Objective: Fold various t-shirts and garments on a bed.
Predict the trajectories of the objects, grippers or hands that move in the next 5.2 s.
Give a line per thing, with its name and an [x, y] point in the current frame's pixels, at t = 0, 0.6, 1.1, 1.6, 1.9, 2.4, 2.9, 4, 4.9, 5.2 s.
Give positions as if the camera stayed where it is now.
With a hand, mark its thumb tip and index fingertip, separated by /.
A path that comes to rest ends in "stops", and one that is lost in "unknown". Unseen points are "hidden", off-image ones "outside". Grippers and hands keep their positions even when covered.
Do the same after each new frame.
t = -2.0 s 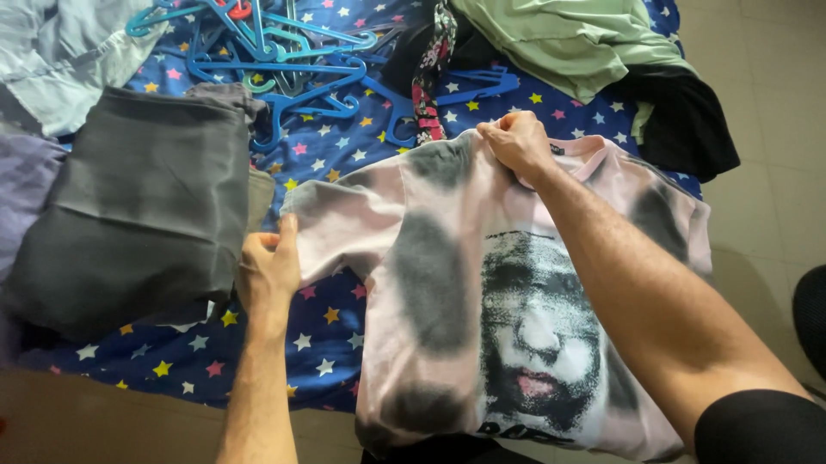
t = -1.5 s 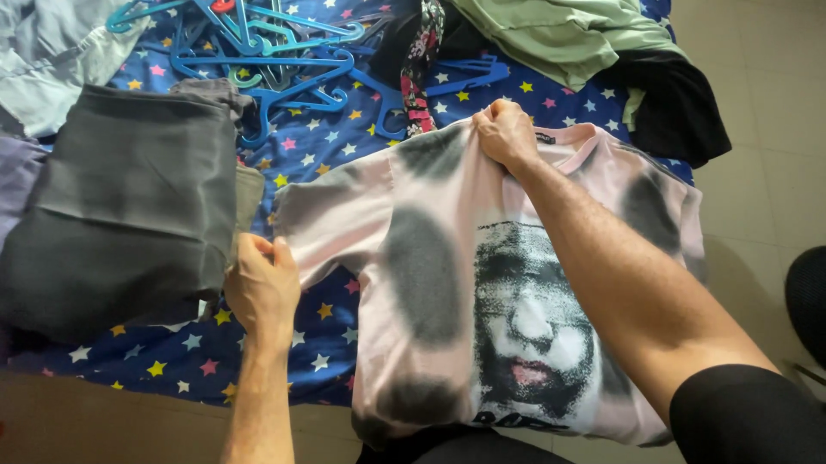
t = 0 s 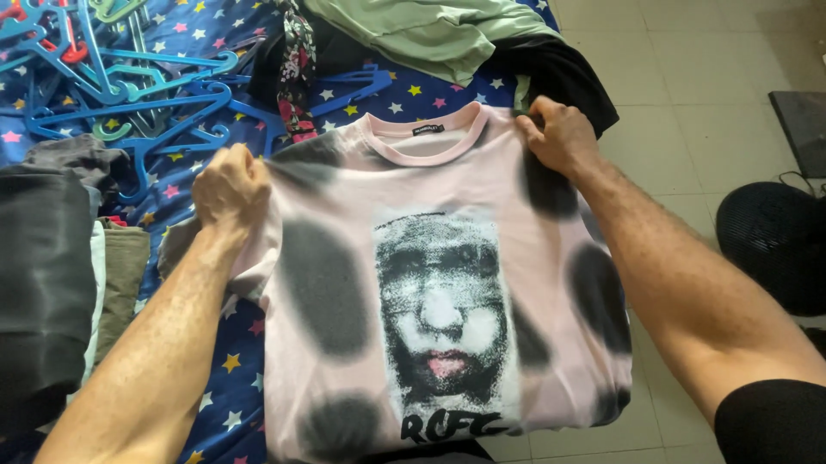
pink t-shirt with black spots and face print: [439, 295] [435, 300] [433, 294] [448, 296] [443, 299] [421, 301] [392, 308] [392, 310] [410, 274] [406, 275]
left hand: [247, 153]/[247, 164] [358, 122]/[351, 124] [353, 124]/[344, 120] [295, 347]/[271, 330] [307, 393]/[290, 399] [290, 412]/[294, 418] [246, 427]/[241, 432] [274, 146]/[275, 139] [191, 161]/[185, 156] [172, 217]/[153, 227]
right hand: [523, 116]/[533, 116] [602, 162]/[604, 169] [596, 157]/[605, 156] [340, 161]/[340, 158] [188, 217]/[202, 206] [117, 171]/[132, 161] [97, 153]/[116, 135] [544, 162]/[539, 162] [549, 131]/[566, 130] [556, 134]/[574, 129]

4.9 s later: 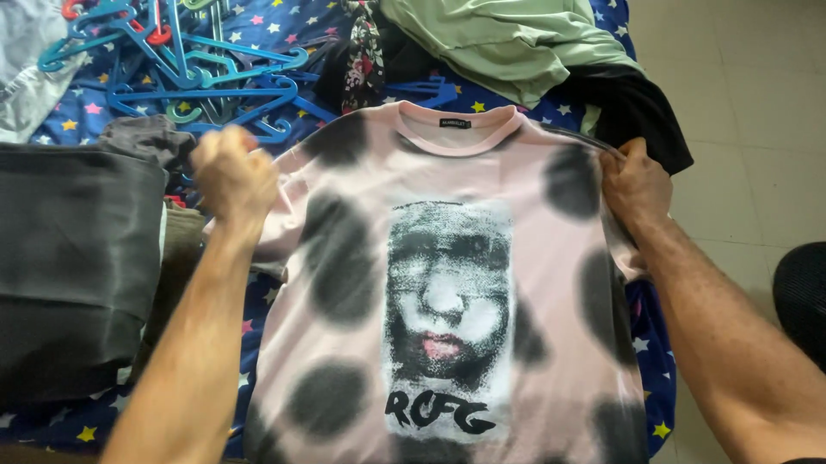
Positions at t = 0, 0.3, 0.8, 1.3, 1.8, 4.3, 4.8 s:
pink t-shirt with black spots and face print: [444, 284] [439, 284] [435, 277] [431, 272] [440, 280] [428, 281] [432, 278]
left hand: [251, 151]/[247, 146] [228, 201]/[209, 209] [190, 223]/[177, 220] [266, 243]/[270, 219] [232, 210]/[239, 188] [230, 226]/[232, 198] [265, 239]/[228, 205]
right hand: [602, 156]/[620, 156] [609, 158]/[629, 155] [662, 236]/[645, 255] [685, 252]/[698, 244] [506, 247]/[515, 225] unknown

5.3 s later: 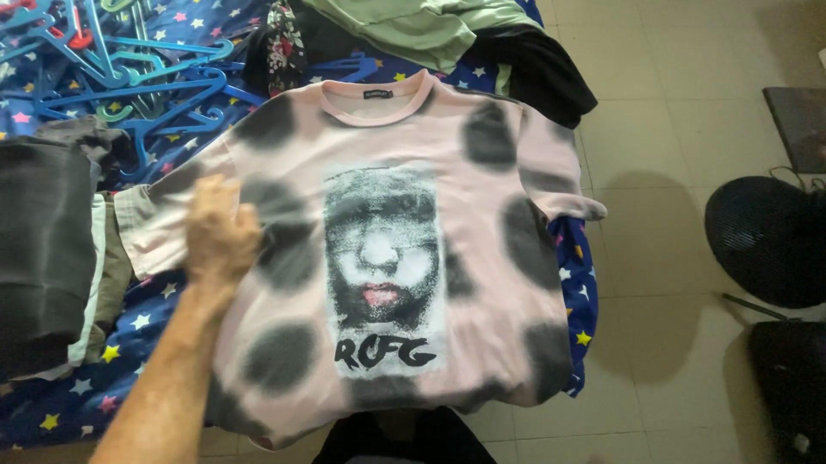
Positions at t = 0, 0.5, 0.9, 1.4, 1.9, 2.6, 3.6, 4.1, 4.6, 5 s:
left hand: [241, 207]/[237, 187] [484, 185]/[496, 152] [496, 181]/[474, 120] [498, 167]/[471, 111] [496, 170]/[470, 113] [495, 169]/[470, 111] [525, 184]/[517, 135] [448, 105]/[464, 115] [462, 131]/[456, 133] [509, 173]/[511, 158]
right hand: [629, 436]/[625, 441] [527, 168]/[520, 145] [541, 172]/[571, 161] [572, 166]/[589, 152] [516, 155]/[550, 130] [590, 166]/[579, 167] [607, 154]/[640, 115] [488, 186]/[463, 131] [454, 246]/[475, 196] [449, 239]/[470, 208]

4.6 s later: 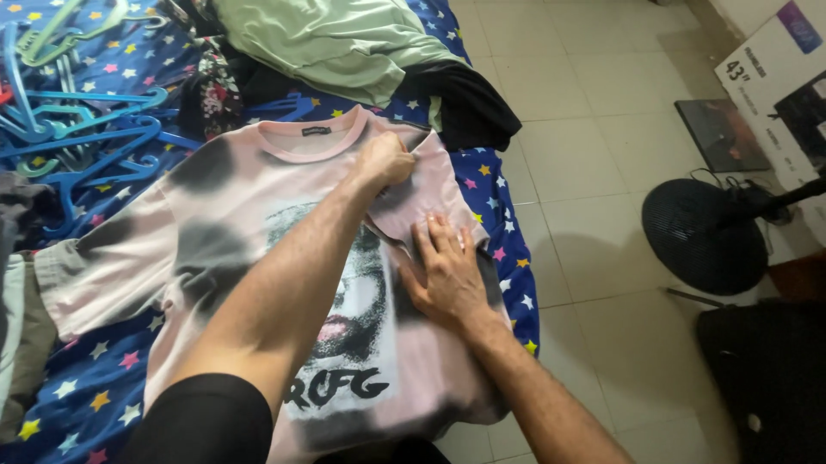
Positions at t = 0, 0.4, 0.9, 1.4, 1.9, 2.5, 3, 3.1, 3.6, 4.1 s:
pink t-shirt with black spots and face print: [328, 276] [328, 276] [325, 275] [326, 273] [330, 279] [332, 280] [329, 277] [329, 278] [331, 282] [349, 276]
left hand: [407, 159]/[402, 162] [454, 196]/[455, 182] [442, 204]/[448, 169] [436, 200]/[439, 154] [428, 194]/[427, 142] [455, 202]/[459, 164] [448, 188]/[453, 154] [448, 200]/[454, 171] [401, 189]/[397, 151] [134, 253]/[121, 240]
right hand: [407, 272]/[422, 221] [402, 266]/[420, 233] [449, 190]/[440, 185] [438, 203]/[451, 178] [435, 214]/[461, 184] [434, 207]/[463, 182] [431, 212]/[462, 183] [436, 211]/[463, 182] [429, 214]/[461, 185] [446, 212]/[475, 184]

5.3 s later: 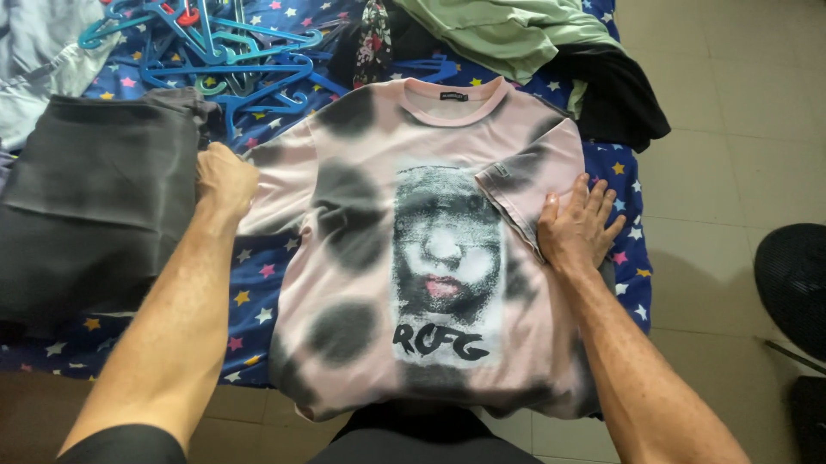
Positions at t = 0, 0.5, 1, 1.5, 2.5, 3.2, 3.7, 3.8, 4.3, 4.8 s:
left hand: [243, 162]/[230, 162] [242, 149]/[245, 156] [334, 130]/[328, 142] [430, 197]/[434, 188] [345, 110]/[337, 108] [311, 103]/[302, 93] [312, 113]/[312, 125] [305, 110]/[308, 124] [341, 134]/[336, 118] [364, 161]/[339, 113]
right hand: [552, 198]/[587, 175] [550, 201]/[586, 177] [551, 199]/[588, 175] [549, 194]/[584, 173] [425, 155]/[430, 168] [370, 192]/[380, 209] [373, 182]/[374, 212] [370, 183]/[372, 214] [381, 157]/[394, 179] [391, 152]/[394, 162]

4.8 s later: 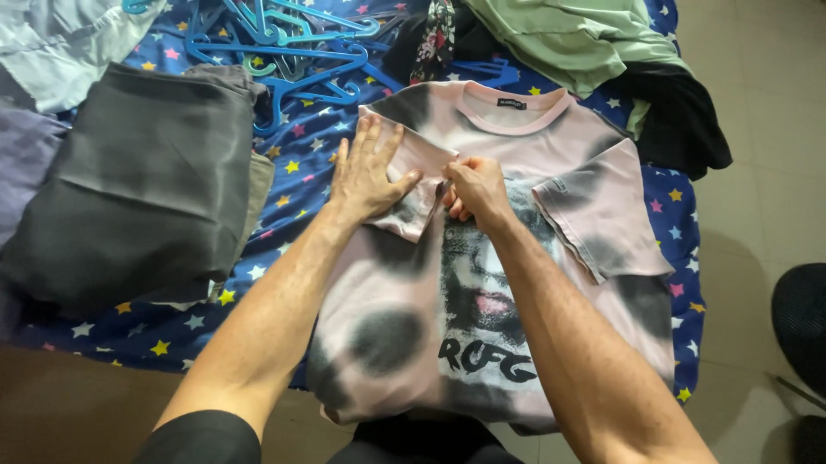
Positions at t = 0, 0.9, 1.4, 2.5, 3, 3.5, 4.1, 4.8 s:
left hand: [419, 173]/[397, 119] [412, 163]/[391, 112] [433, 188]/[438, 158] [423, 168]/[390, 120] [422, 165]/[390, 120] [419, 189]/[396, 147] [354, 233]/[353, 222] [345, 234]/[343, 215]
right hand: [449, 167]/[449, 177] [400, 264]/[424, 218] [532, 251]/[513, 215] [565, 205]/[596, 163] [566, 199]/[598, 168] [547, 228]/[586, 204] [389, 139]/[388, 133] [351, 137]/[367, 100]

